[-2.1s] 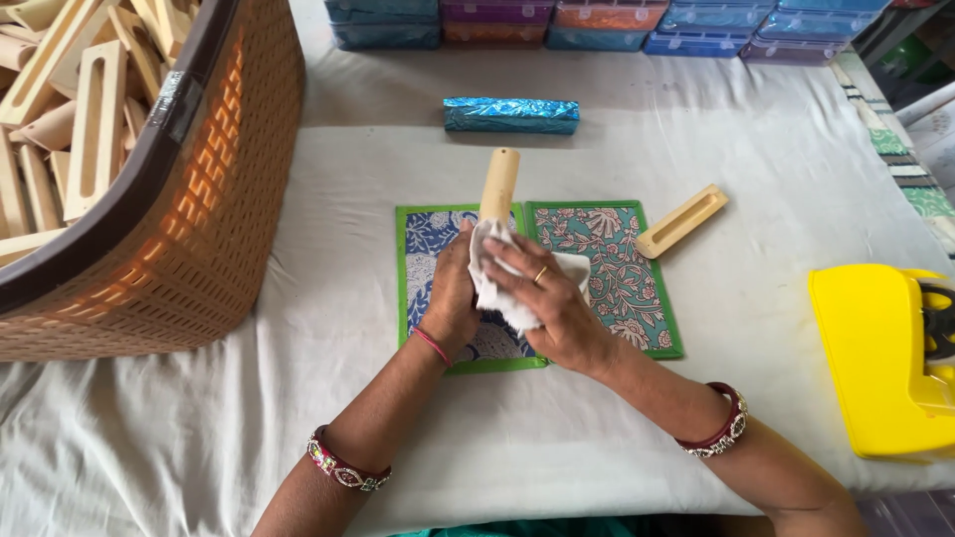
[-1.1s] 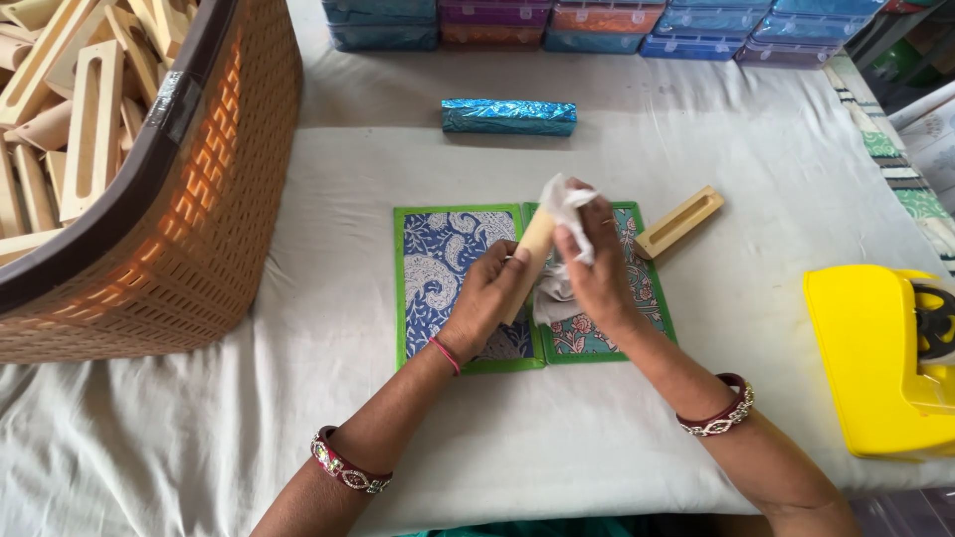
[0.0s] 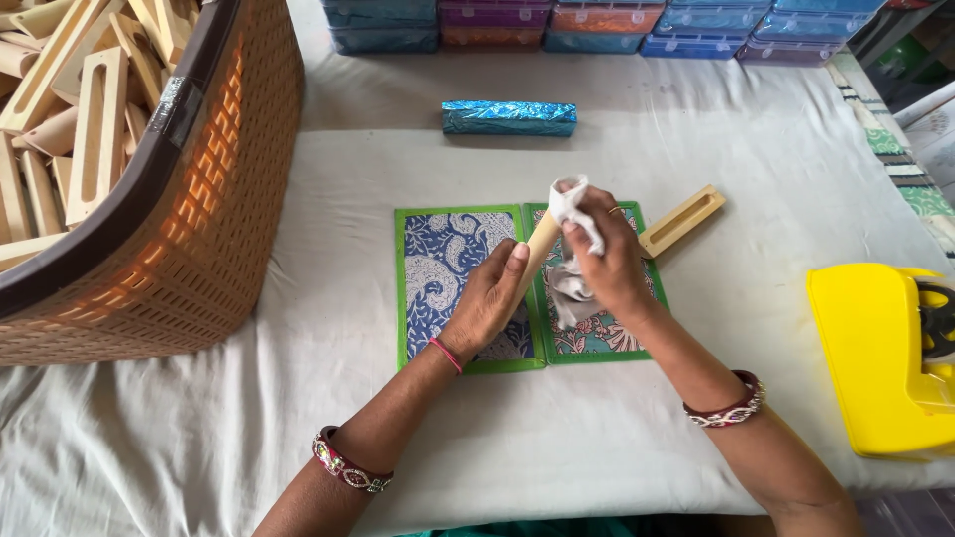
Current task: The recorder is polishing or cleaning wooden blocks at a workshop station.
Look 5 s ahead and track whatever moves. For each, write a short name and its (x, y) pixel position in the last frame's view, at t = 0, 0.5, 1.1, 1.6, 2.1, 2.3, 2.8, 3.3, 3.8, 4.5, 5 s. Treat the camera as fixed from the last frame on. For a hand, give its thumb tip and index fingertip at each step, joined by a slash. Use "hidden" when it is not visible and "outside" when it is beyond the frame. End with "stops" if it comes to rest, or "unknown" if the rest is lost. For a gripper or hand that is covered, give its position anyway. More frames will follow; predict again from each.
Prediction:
slotted wooden block: (536, 252) (539, 248) (523, 276) (512, 272) (486, 244) (477, 243) (499, 243) (508, 263) (506, 263) (470, 238) (512, 269)
white cloth rag: (571, 251) (579, 247) (552, 267) (555, 262) (517, 306) (489, 311) (502, 310) (534, 259) (549, 245) (512, 284) (560, 251)
left hand: (518, 246)/(524, 269) (556, 276)/(527, 219) (521, 248)/(530, 252) (518, 245)/(532, 259) (484, 223)/(500, 231) (465, 213)/(489, 241) (486, 224)/(507, 251) (503, 238)/(522, 263) (512, 240)/(520, 246) (457, 213)/(478, 210) (509, 246)/(514, 235)
right hand: (566, 227)/(562, 198) (579, 219)/(574, 215) (560, 257)/(545, 232) (573, 257)/(546, 235) (518, 315)/(491, 303) (508, 336)/(471, 313) (522, 328)/(477, 309) (548, 275)/(520, 248) (566, 252)/(538, 222) (518, 306)/(493, 294) (557, 238)/(547, 202)

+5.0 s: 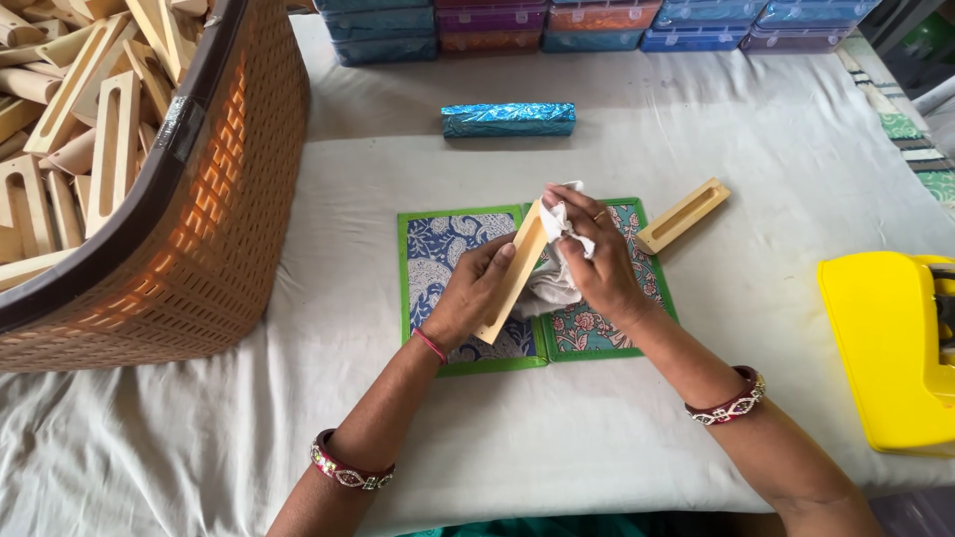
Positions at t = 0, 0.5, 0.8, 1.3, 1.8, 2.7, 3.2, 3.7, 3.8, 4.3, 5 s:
slotted wooden block: (513, 270) (528, 279) (504, 257) (518, 264) (520, 272) (513, 280) (494, 272) (483, 261) (475, 254) (392, 225) (398, 231)
white cloth rag: (560, 251) (581, 255) (525, 289) (533, 291) (551, 274) (537, 287) (529, 297) (500, 333) (503, 332) (501, 336) (516, 364)
left hand: (509, 247)/(515, 236) (529, 258)/(544, 290) (485, 228)/(519, 257) (492, 235)/(521, 255) (514, 245)/(529, 241) (515, 243)/(526, 242) (494, 231)/(513, 239) (490, 224)/(496, 219) (473, 219)/(486, 218) (381, 206)/(363, 180) (599, 234)/(587, 203)
right hand: (556, 237)/(544, 202) (571, 217)/(564, 219) (513, 264)/(512, 220) (518, 264)/(523, 239) (543, 233)/(543, 213) (527, 268)/(531, 243) (528, 277)/(514, 246) (505, 323)/(484, 311) (504, 332)/(482, 319) (502, 334)/(478, 315) (498, 340)/(496, 325)

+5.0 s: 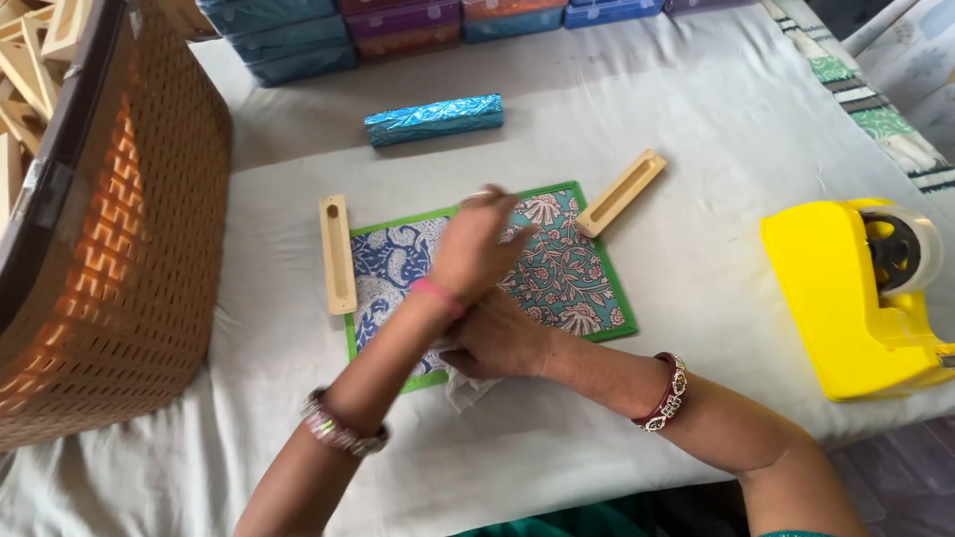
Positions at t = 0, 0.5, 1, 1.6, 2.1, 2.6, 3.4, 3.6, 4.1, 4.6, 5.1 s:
slotted wooden block: (621, 194) (581, 187) (436, 255) (446, 261) (452, 256) (447, 258) (455, 251) (436, 248) (441, 256) (448, 256) (448, 252)
white cloth rag: (466, 373) (448, 364) (454, 318) (496, 279) (450, 325) (506, 259) (445, 299) (483, 287) (496, 264) (479, 263) (468, 310)
left hand: (530, 229)/(515, 199) (576, 202)/(556, 189) (431, 296)/(408, 261) (436, 304)/(424, 267) (428, 302)/(429, 271) (433, 305)/(417, 254) (438, 309)/(424, 245) (422, 299)/(412, 248) (429, 301)/(423, 248) (427, 310)/(427, 247) (428, 310)/(431, 255)
right hand: (445, 351)/(440, 336) (442, 355)/(432, 334) (461, 314)/(438, 294) (494, 263)/(475, 237) (457, 302)/(440, 285) (514, 232)/(497, 200) (462, 301)/(435, 299) (494, 264)/(475, 263) (510, 247)/(485, 225) (483, 273)/(469, 244) (471, 292)/(450, 273)

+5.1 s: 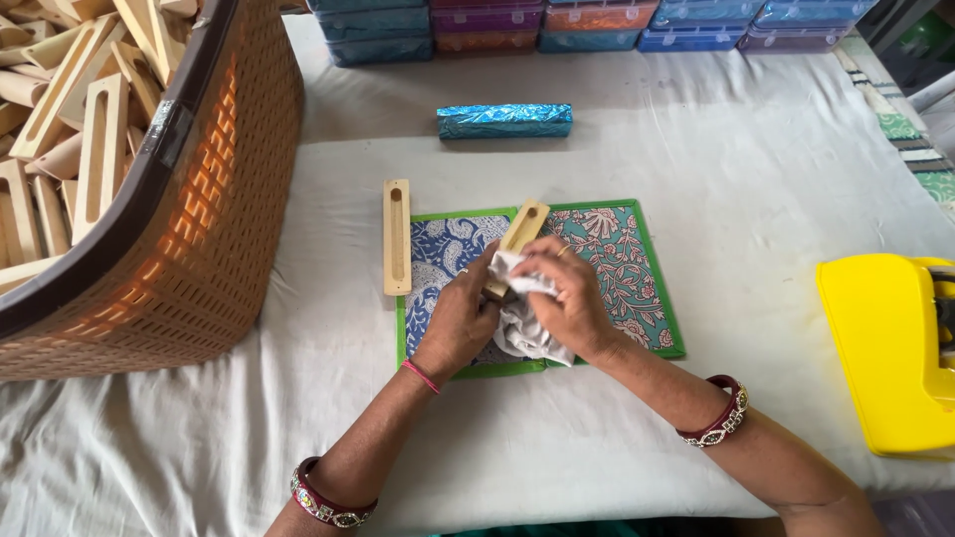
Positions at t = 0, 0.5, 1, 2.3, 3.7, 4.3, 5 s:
slotted wooden block: (516, 249) (512, 251) (516, 250) (539, 251) (449, 249) (517, 294) (500, 269)
white cloth rag: (525, 309) (538, 281) (516, 285) (568, 248) (499, 310) (536, 254) (541, 256)
left hand: (486, 303)/(497, 250) (499, 305)/(486, 244) (508, 285)/(495, 259) (520, 298)/(529, 295) (410, 237)/(465, 242) (503, 272)/(529, 304) (483, 258)/(504, 279)
right hand: (531, 292)/(513, 270) (539, 260)/(532, 217) (527, 285)/(508, 239) (574, 231)/(570, 180) (471, 348)/(456, 329) (536, 245)/(523, 218) (545, 233)/(550, 209)

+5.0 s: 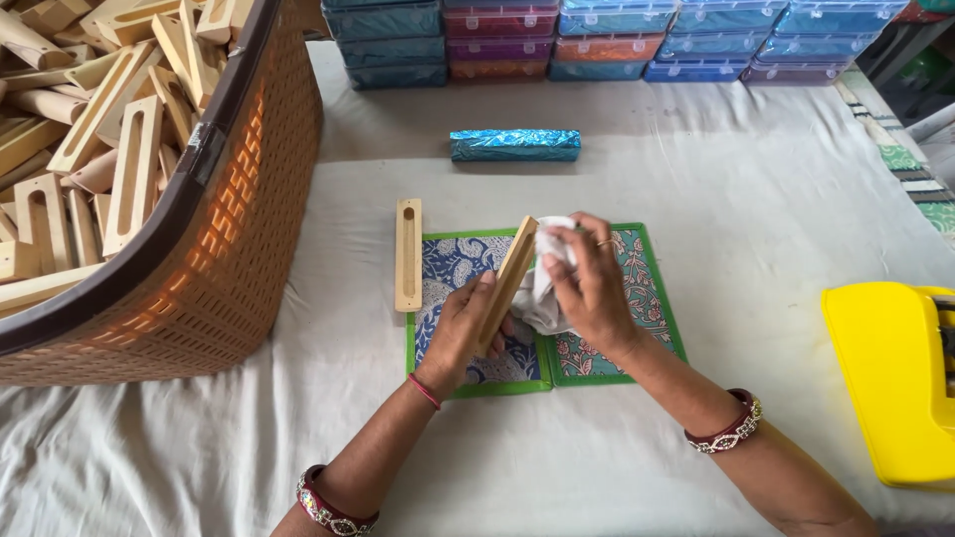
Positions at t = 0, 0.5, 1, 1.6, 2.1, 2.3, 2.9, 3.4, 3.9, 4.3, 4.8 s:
slotted wooden block: (506, 286) (501, 285) (502, 286) (480, 275) (460, 273) (458, 278) (474, 286) (493, 282) (519, 304) (472, 274) (501, 293)
white cloth rag: (546, 274) (534, 271) (523, 279) (513, 319) (498, 323) (499, 332) (496, 330) (480, 350) (544, 273) (519, 331) (536, 284)
left hand: (489, 275)/(509, 296) (487, 271)/(510, 291) (489, 271)/(510, 282) (463, 260)/(486, 281) (442, 258)/(468, 266) (441, 260)/(463, 266) (449, 267)/(468, 252) (476, 273)/(500, 258) (509, 292)/(527, 289) (433, 257)/(472, 254) (484, 276)/(506, 265)
right hand: (550, 252)/(556, 229) (532, 270)/(532, 233) (520, 294)/(515, 254) (505, 346)/(488, 336) (484, 365)/(453, 341) (489, 380)/(460, 362) (478, 366)/(462, 348) (482, 341)/(471, 311) (549, 244)/(548, 224) (517, 334)/(504, 288) (527, 299)/(525, 262)

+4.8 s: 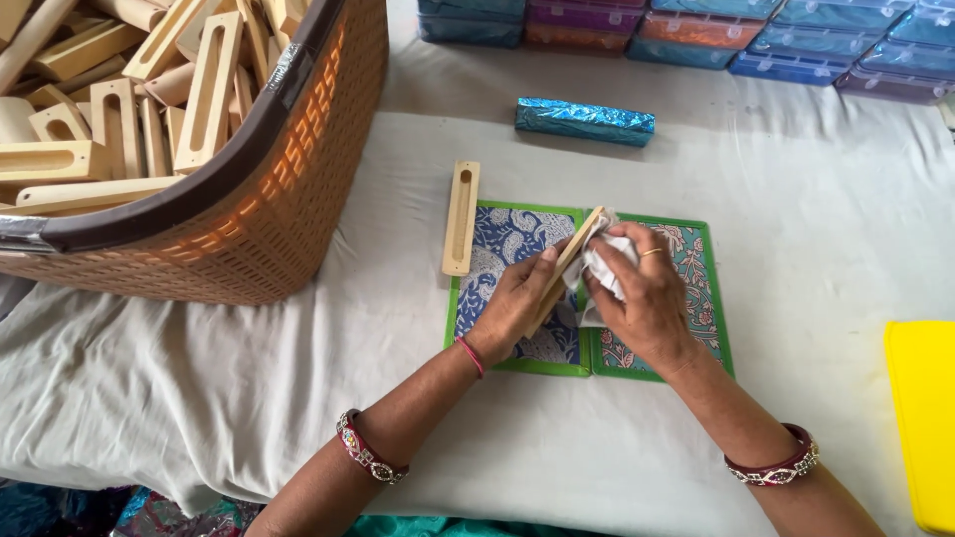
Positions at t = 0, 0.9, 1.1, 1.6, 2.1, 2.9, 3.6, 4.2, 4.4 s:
slotted wooden block: (564, 272) (569, 266) (570, 287) (572, 295) (562, 262) (566, 258) (570, 307) (577, 276) (579, 289)
white cloth rag: (601, 268) (565, 289) (577, 287) (616, 261) (568, 294) (566, 303) (630, 264) (579, 278) (605, 263)
left hand: (554, 251)/(570, 245) (534, 242)/(564, 273) (557, 265)/(558, 306) (575, 273)/(579, 269) (531, 240)/(557, 234) (549, 251)/(561, 236) (575, 267)/(585, 311) (553, 264)/(557, 312) (569, 275)/(564, 304)
right hand: (589, 282)/(595, 244) (569, 306)/(568, 267) (573, 309)/(570, 277) (622, 246)/(611, 240) (553, 308)/(574, 282) (552, 311)/(566, 270) (612, 254)/(621, 231) (559, 292)/(588, 236) (591, 262)/(609, 220)

